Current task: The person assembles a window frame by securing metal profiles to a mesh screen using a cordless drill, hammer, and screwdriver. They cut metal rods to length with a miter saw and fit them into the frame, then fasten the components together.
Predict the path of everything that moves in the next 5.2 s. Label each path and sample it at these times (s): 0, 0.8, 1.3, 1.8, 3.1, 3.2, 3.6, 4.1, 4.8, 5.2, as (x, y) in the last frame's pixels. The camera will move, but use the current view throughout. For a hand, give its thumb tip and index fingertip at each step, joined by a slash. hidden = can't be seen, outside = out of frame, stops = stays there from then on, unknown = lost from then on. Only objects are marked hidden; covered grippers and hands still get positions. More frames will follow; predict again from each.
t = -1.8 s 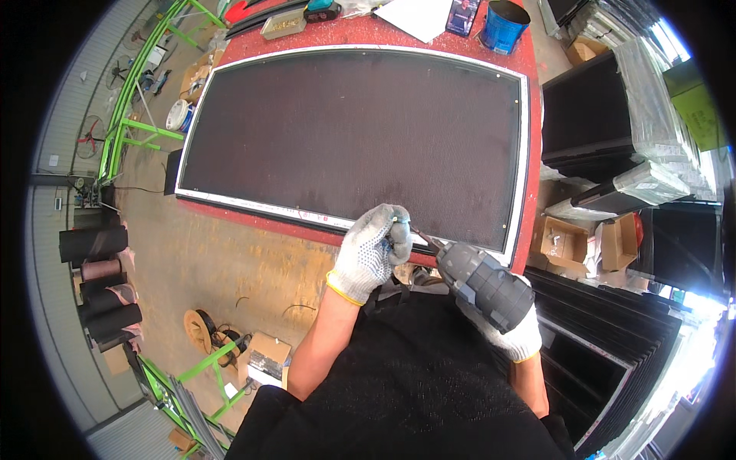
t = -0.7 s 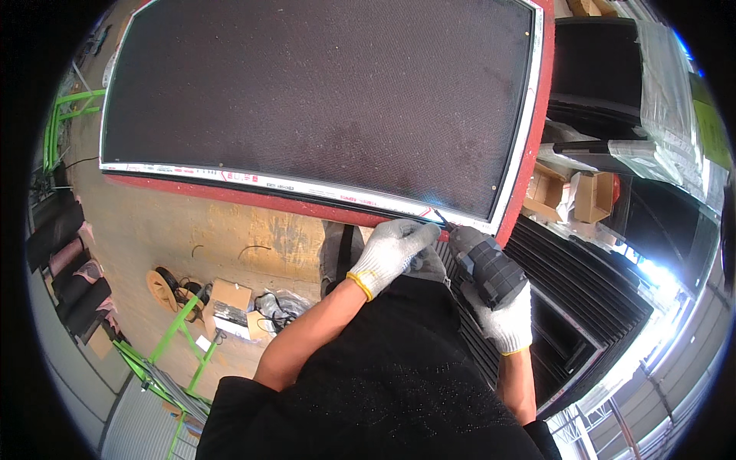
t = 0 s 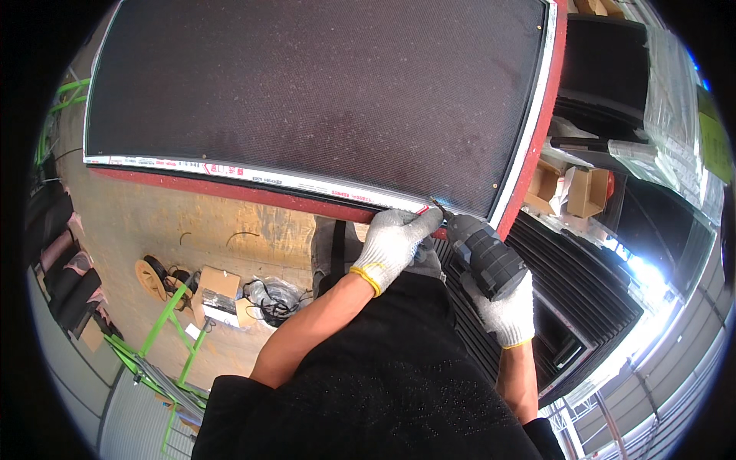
black cordless drill: (488, 255) (494, 207) (498, 226) (470, 216) (344, 242) (299, 246) (232, 226) (246, 154) (120, 189) (144, 190)
left hand: (438, 212)/(432, 236) (381, 170)/(392, 212) (386, 173)/(396, 212) (377, 170)/(389, 207) (197, 62)/(172, 55) (177, 53)/(156, 51) (168, 22)/(148, 27) (161, 15)/(142, 21) (159, 17)/(159, 12) (130, 70)/(139, 63)
right hand: (463, 281)/(473, 261) (519, 236)/(516, 191) (519, 246)/(510, 204) (509, 225)/(495, 203) (341, 266)/(319, 231) (298, 271)/(267, 224) (228, 241)/(211, 189) (233, 193)/(219, 152) (122, 217)/(120, 169) (141, 209)/(142, 180)

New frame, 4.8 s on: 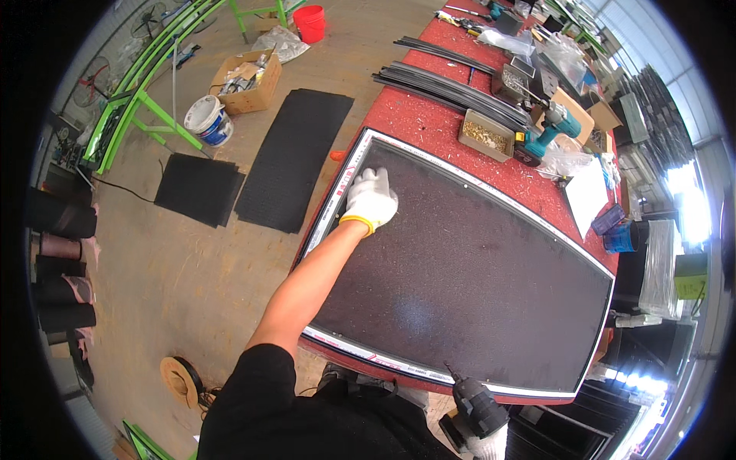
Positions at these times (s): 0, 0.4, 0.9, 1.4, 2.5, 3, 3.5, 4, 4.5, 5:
black cordless drill: (476, 405) (450, 399) (455, 379) (468, 345) (464, 298) (414, 171) (384, 154) (380, 151) (382, 146) (384, 143)
small brass screw: hidden hidden hidden (402, 309) (425, 289) (395, 184) (380, 172) (377, 172) (377, 169) (371, 167)
left hand: (391, 193)/(379, 175) (381, 254)/(387, 250) (393, 301)/(402, 301) (395, 301)/(400, 299) (417, 281)/(418, 280) (380, 179)/(351, 172) (376, 177)/(353, 172) (374, 178)/(353, 171) (377, 174)/(355, 166) (380, 175)/(358, 168)
right hand: (455, 421)/(462, 389) (432, 410)/(437, 389) (436, 391)/(439, 370) (444, 370)/(448, 352) (456, 342)/(457, 322) (455, 215)/(452, 186) (431, 179)/(422, 160) (427, 179)/(420, 160) (427, 172)/(417, 149) (439, 164)/(423, 136)

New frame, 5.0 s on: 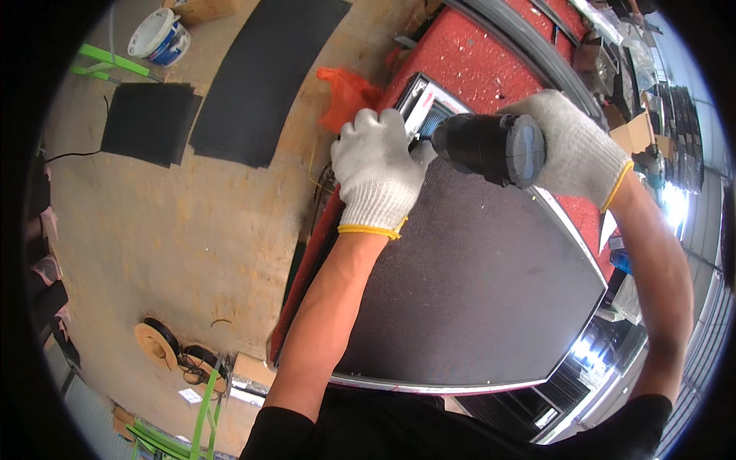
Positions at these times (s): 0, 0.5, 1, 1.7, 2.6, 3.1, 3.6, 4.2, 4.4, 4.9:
black cordless drill: (489, 147) (599, 363) (558, 419) (640, 337) (639, 220) (641, 231) stops
left hand: (423, 148)/(387, 130) (451, 184)/(435, 133) (432, 162)/(415, 119) (536, 169)/(523, 146) (447, 210)/(449, 196) (350, 296)/(338, 271) (200, 272)/(197, 247) (275, 139)/(291, 114) (358, 76)/(372, 59) (443, 19)/(446, 17)
right hand: (531, 180)/(511, 119) (566, 353)/(589, 336) (503, 400)/(520, 388) (593, 301)/(602, 289) (601, 201)/(609, 195) (465, 328)/(466, 315) (362, 309)/(370, 296) (345, 305)/(350, 304) (348, 306)/(355, 308) (361, 316)/(363, 319)

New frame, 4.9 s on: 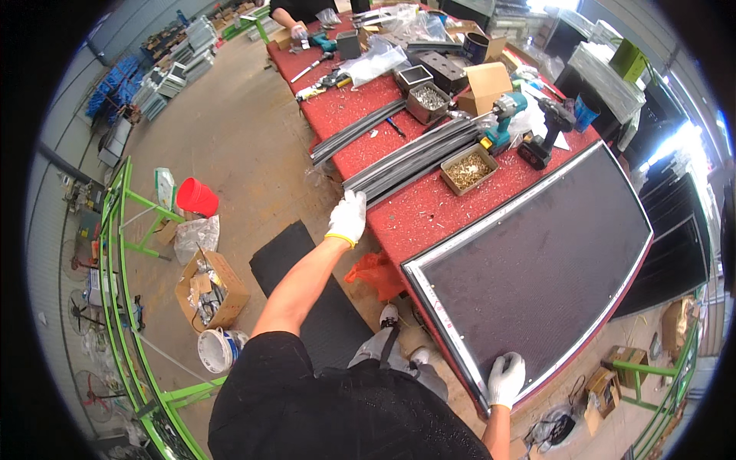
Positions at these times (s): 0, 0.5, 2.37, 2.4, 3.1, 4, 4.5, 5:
gray profile strip: hidden hidden (521, 281) (525, 285) (557, 254) stops
gray profile strip: hidden hidden (404, 195) (407, 206) (485, 312) (470, 331) (462, 338) (461, 332)
left hand: (359, 206)/(358, 201) (366, 205)/(362, 206) (334, 256)/(333, 262) (333, 267)/(333, 272) (489, 334)/(504, 328) (456, 314)/(461, 310) (446, 317)/(453, 315) (447, 308)/(451, 303)
right hand: (503, 359)/(506, 358) (496, 354)/(502, 350) (476, 337)/(475, 337) (480, 341)/(479, 340) (489, 379)/(497, 372) (484, 354)/(486, 352) (473, 362)/(478, 359) (483, 369)/(487, 364)

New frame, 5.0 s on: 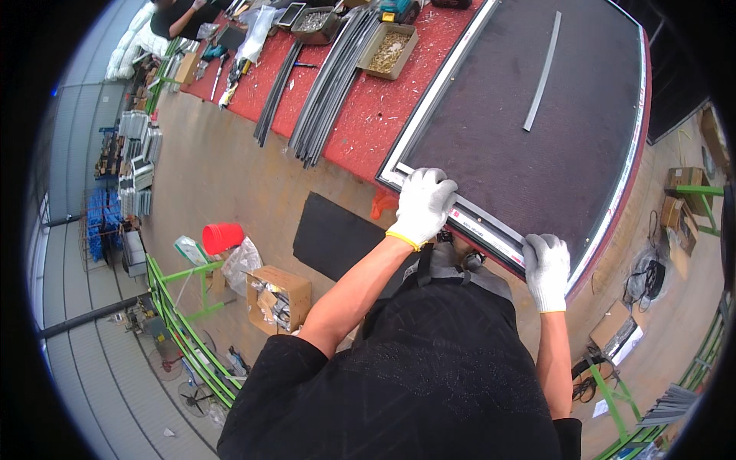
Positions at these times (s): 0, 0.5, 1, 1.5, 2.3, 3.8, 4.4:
gray profile strip: (483, 215) (485, 217) (484, 221) (487, 227) (482, 225) (459, 209) (482, 230)
left hand: (453, 196)/(455, 189) (453, 196)/(454, 189) (434, 200)/(440, 188) (418, 200)/(436, 186) (422, 206)/(439, 188) (412, 183)/(373, 190) (393, 194)/(360, 183)
right hand: (529, 246)/(531, 238) (533, 246)/(535, 238) (519, 253)/(523, 244) (542, 278)/(544, 260) (556, 272)/(554, 271) (421, 181)/(438, 182) (580, 259)/(577, 249)

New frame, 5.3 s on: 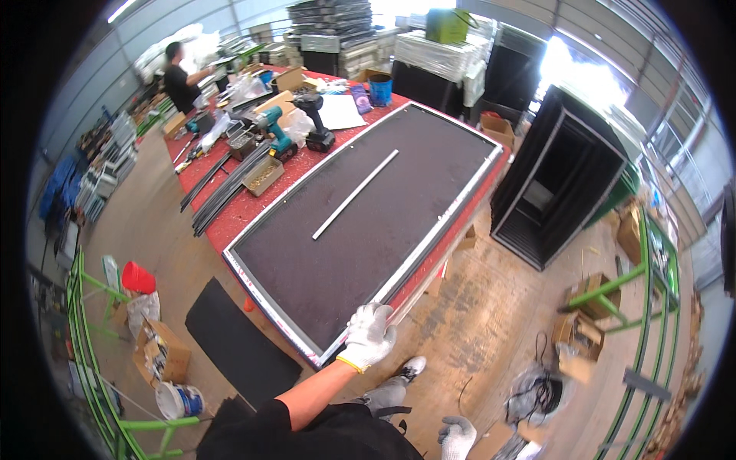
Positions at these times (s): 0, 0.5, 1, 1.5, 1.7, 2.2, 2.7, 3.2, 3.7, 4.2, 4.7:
hammer with black grip: hidden hidden hidden hidden hidden (347, 96) (353, 81) (417, 45) (497, 95) (530, 146) (575, 167)
white crumpled wrapping strip: hidden hidden (339, 81) (339, 81) (339, 81) (339, 81) (335, 81) (401, 50) (465, 91) (518, 128) (552, 151)
left hand: (392, 329)/(388, 309) (440, 259)/(430, 249) (434, 249)/(422, 251) (458, 242)/(445, 240) (458, 243)/(445, 241) (458, 243)/(445, 240) (459, 242)/(447, 240) (452, 232)/(439, 231) (445, 227)/(433, 224) (429, 232)/(420, 227) (550, 169)/(543, 159)
right hand: (452, 424)/(444, 419) (525, 248)/(518, 249) (425, 113)/(425, 116) (373, 110)/(368, 110) (374, 109)/(371, 109) (370, 109)/(370, 108) (365, 85)/(371, 91) (422, 63)/(427, 69) (494, 98)/(498, 104) (538, 156)/(534, 160) (592, 186)/(584, 192)

